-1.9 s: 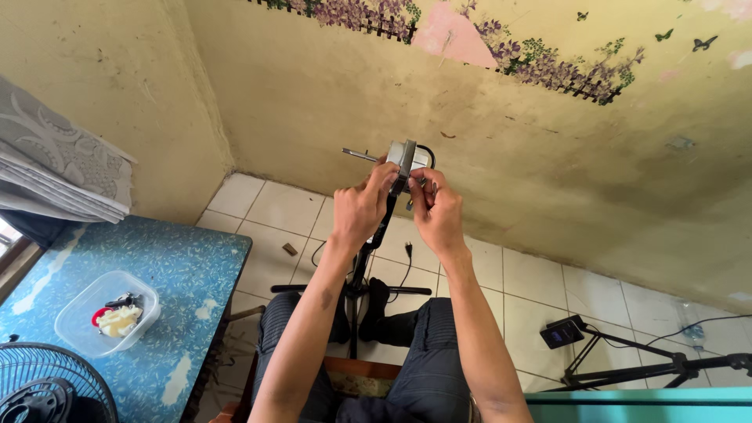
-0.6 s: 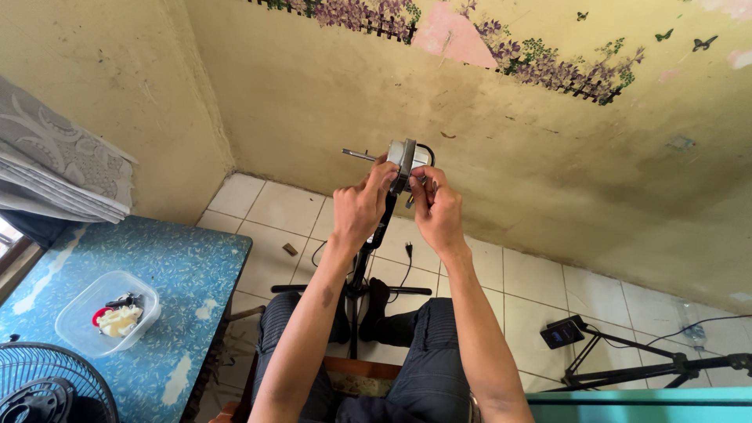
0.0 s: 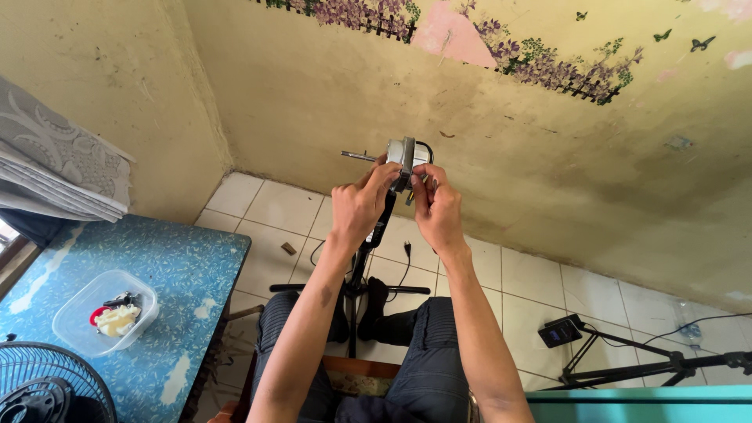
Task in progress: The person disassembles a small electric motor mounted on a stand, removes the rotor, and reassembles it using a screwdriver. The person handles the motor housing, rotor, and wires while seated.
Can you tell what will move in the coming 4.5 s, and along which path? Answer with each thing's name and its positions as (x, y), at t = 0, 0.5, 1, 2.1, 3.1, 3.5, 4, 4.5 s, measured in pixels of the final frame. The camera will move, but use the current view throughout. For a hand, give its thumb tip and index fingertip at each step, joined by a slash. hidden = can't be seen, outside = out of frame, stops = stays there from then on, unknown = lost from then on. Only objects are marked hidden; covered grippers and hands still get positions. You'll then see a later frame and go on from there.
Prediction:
silver electric fan motor: (407, 156) (406, 155) (405, 158) (400, 173) stops
thin metal bolt: hidden hidden hidden (359, 187) (198, 240) (159, 256) (147, 259) (146, 259)
left hand: (395, 173)/(393, 167) (395, 173)/(392, 166) (390, 172)/(387, 167) (336, 189)/(338, 181) (184, 248)/(179, 239) (149, 265)/(142, 257) (139, 266)/(132, 258) (142, 268)/(129, 257)
right hand: (414, 177)/(418, 171) (415, 177)/(419, 172) (415, 179)/(420, 174) (375, 194)/(381, 186) (211, 241)/(209, 230) (170, 257)/(170, 245) (157, 259)/(158, 248) (153, 261)/(157, 251)

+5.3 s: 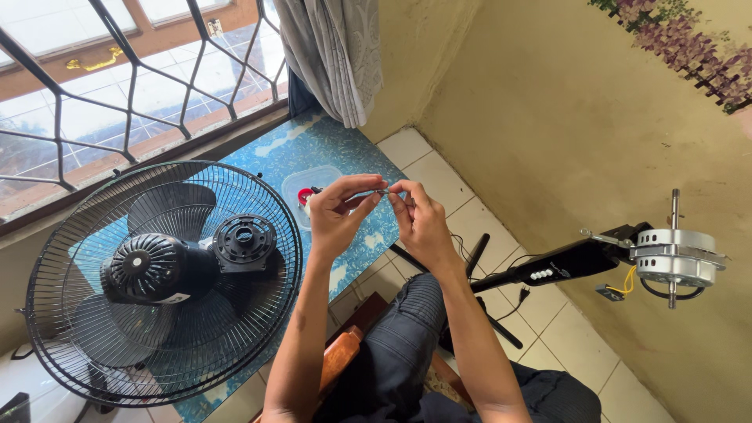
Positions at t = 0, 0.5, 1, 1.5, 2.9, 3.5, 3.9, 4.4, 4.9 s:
thin metal bolt: (385, 190) (382, 193) (383, 191) (378, 191) (363, 185) (340, 187) hidden hidden hidden
left hand: (377, 197)/(375, 179) (373, 189)/(376, 180) (375, 194)/(378, 184) (365, 185)/(373, 181) (355, 192)/(356, 176) (335, 192)/(337, 182) (325, 194)/(324, 176) (379, 200)/(379, 188) (500, 231)/(496, 221)
right hand: (390, 198)/(394, 190) (387, 197)/(391, 189) (388, 197)/(392, 189) (385, 194)/(389, 189) (367, 189)/(370, 183) (345, 188)/(348, 185) (342, 188)/(341, 182) (377, 198)/(374, 189) (480, 232)/(481, 218)

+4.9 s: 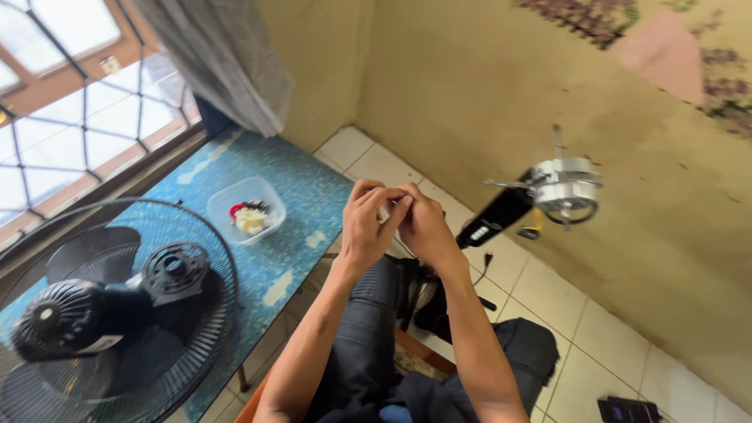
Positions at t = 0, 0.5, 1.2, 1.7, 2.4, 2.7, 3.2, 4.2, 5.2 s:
silver electric fan motor: (564, 186) (564, 186) (551, 176) (555, 178) (555, 178) (555, 178) (551, 177) (542, 170) (547, 169)
red-handled screwdriver: hidden (515, 260) (525, 280) (526, 272) (535, 252) (506, 245) (472, 232) (448, 216) (445, 204)
left hand: (407, 202)/(402, 194) (532, 207)/(532, 187) (525, 184)/(544, 145) (508, 204)/(501, 187) (529, 264)/(537, 238) (501, 256)/(515, 237) (465, 242)/(479, 225) (442, 226)/(462, 207) (467, 211)/(455, 201)
right hand: (397, 208)/(393, 194) (520, 250)/(508, 243) (533, 261)/(523, 251) (540, 261)/(531, 252) (546, 246)/(538, 240) (539, 237)/(537, 227) (539, 212)/(565, 186) (527, 207)/(539, 198) (526, 210)/(538, 200)

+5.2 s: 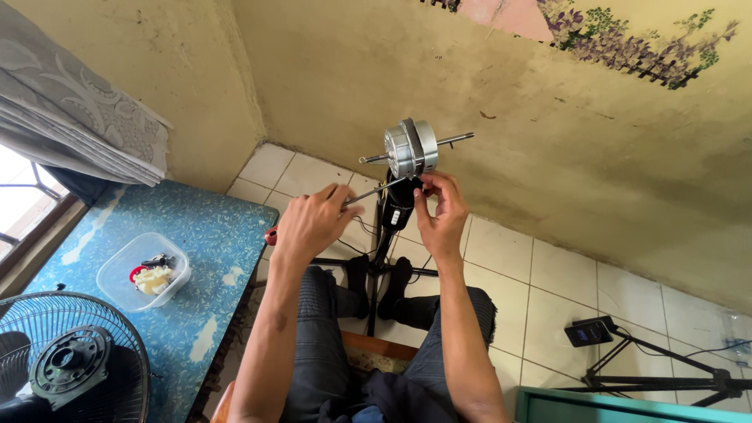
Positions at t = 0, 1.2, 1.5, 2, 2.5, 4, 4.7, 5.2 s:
left hand: (360, 207)/(346, 201) (368, 197)/(358, 194) (367, 196)/(358, 194) (366, 196)/(361, 193) (365, 188)/(363, 185) (376, 188)/(369, 186) (385, 189)/(374, 186) (388, 187)/(379, 183)
right hand: (417, 190)/(423, 177) (428, 177)/(428, 172) (426, 175)/(424, 174) (421, 175)/(419, 177) stops

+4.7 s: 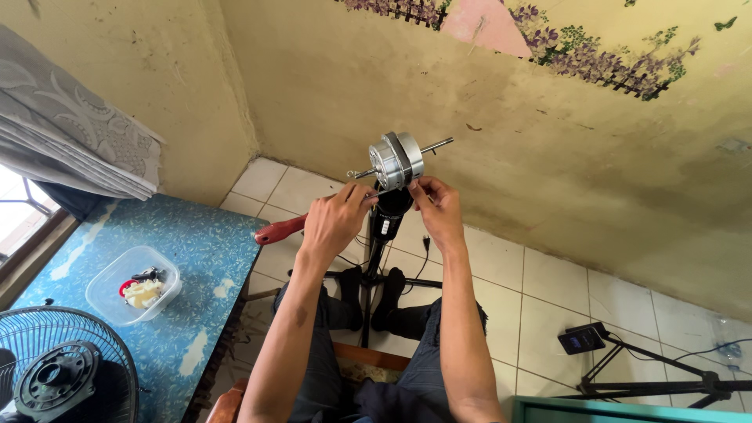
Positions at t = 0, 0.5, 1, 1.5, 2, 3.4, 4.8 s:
silver electric fan motor: (396, 160) (396, 160) (397, 159) (397, 159) (397, 159) (398, 160) (399, 177)
red-handled screwdriver: (325, 213) (327, 215) (325, 216) (326, 216) (325, 215) (346, 233) (359, 217)
left hand: (376, 199)/(365, 196) (379, 198)/(369, 194) (383, 199)/(373, 193) (386, 198)/(374, 196) (384, 195)/(376, 194) (393, 208)/(394, 190) (381, 197)/(379, 193)

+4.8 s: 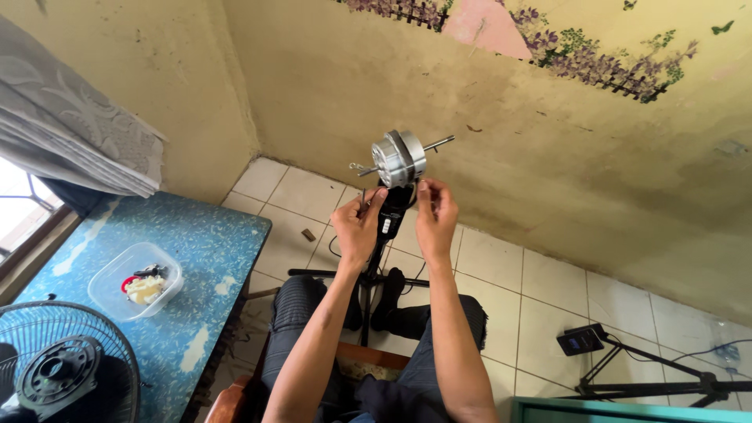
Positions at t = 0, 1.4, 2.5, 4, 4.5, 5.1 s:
red-handled screwdriver: (361, 211) (165, 286) (146, 288) (142, 291) (126, 293) (150, 330)
thin metal bolt: hidden (188, 248) (171, 251) (163, 252) (152, 257) (143, 277)
left hand: (382, 192)/(380, 189) (183, 256)/(176, 250) (163, 258)/(158, 249) (159, 260)/(152, 252) (143, 265)/(127, 252) (130, 287)/(138, 282)
right hand: (421, 185)/(420, 183) (196, 250)/(191, 245) (177, 253)/(180, 246) (171, 280)/(169, 244) (153, 263)/(154, 255) (149, 278)/(148, 269)

